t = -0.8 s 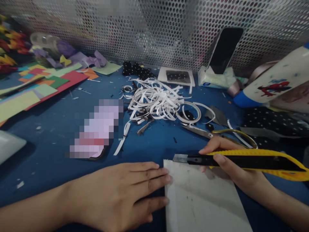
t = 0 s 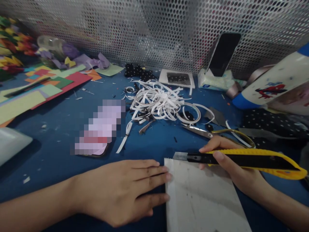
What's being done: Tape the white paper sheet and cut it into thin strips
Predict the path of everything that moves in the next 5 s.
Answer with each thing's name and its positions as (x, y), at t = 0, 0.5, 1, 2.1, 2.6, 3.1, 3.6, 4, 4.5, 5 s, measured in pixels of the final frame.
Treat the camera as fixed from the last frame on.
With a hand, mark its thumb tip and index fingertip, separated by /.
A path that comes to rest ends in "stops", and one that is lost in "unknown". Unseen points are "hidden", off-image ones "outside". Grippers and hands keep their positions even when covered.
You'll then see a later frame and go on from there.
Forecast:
yellow and black utility knife: (243, 160) (240, 161) (240, 162) (242, 169) (244, 172) (247, 175) (241, 172) (249, 163) (278, 177) (258, 165)
white tape backing strip: (170, 198) (170, 198) (170, 198) (172, 215) (177, 231) hidden (167, 97) hidden hidden hidden
left hand: (156, 214)/(168, 198) (156, 212)/(168, 198) (155, 214)/(168, 198) (164, 171)/(171, 166) (176, 228)/outside unknown
right hand: (211, 151)/(203, 153) (210, 152)/(202, 152) (210, 156)/(203, 156) (211, 165)/(202, 165) (212, 166)/(205, 167) (217, 170)/(208, 171) (214, 167)/(206, 168) (224, 150)/(213, 161) (234, 159)/(218, 163) (225, 151)/(212, 152)

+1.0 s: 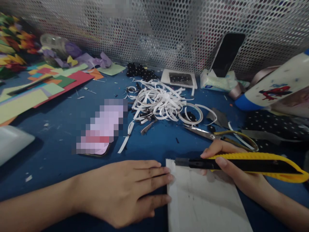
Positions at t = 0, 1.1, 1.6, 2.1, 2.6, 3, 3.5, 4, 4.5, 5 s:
yellow and black utility knife: (244, 165) (247, 172) (248, 175) (251, 178) (245, 175) (253, 165) (284, 181) (264, 168) (246, 165) (246, 164)
white tape backing strip: (172, 200) (174, 217) outside hidden (170, 97) hidden hidden hidden hidden hidden
left hand: (157, 215)/(170, 200) (166, 172)/(173, 167) (179, 231)/outside unknown
right hand: (213, 158)/(205, 157) (214, 167)/(205, 167) (216, 168)/(208, 169) (221, 173)/(211, 173) (217, 169)/(209, 170) (228, 152)/(216, 163) (238, 162)/(221, 165) (229, 153)/(215, 154) (216, 156)/(206, 155) (212, 153)/(205, 154)

